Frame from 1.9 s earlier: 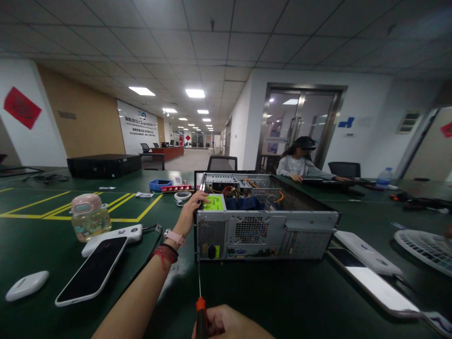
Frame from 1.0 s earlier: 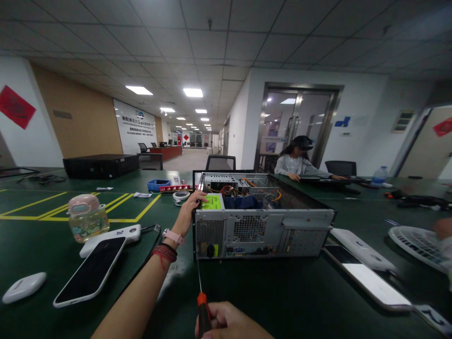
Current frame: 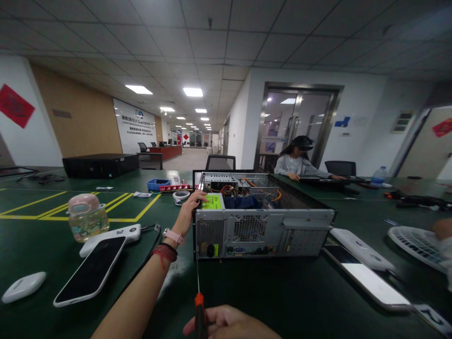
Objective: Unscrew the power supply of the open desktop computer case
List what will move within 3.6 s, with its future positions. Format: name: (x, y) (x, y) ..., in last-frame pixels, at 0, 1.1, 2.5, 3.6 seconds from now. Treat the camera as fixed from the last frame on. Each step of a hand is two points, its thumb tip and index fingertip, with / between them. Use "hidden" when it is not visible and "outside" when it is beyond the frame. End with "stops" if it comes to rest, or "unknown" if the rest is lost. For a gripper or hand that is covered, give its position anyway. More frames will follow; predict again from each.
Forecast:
right hand: outside/(187, 330) outside/(194, 338) outside/(185, 324) unknown

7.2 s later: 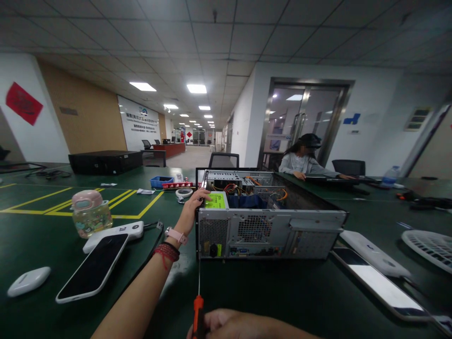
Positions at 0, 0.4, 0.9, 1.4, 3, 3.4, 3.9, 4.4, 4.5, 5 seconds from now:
right hand: outside outside outside outside outside outside outside/(194, 337) outside/(192, 329) stops

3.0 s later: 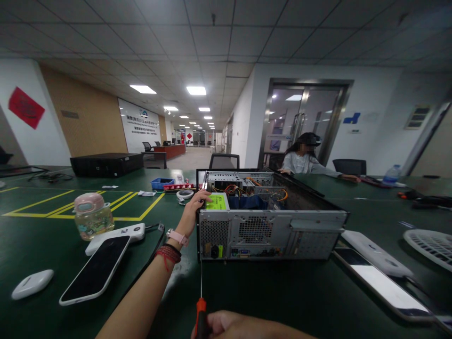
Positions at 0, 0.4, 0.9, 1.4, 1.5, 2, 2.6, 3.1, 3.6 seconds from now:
right hand: outside outside outside/(197, 338) outside/(195, 330) outside/(194, 331) outside/(193, 331) outside/(193, 335) outside/(194, 333) outside/(190, 331)

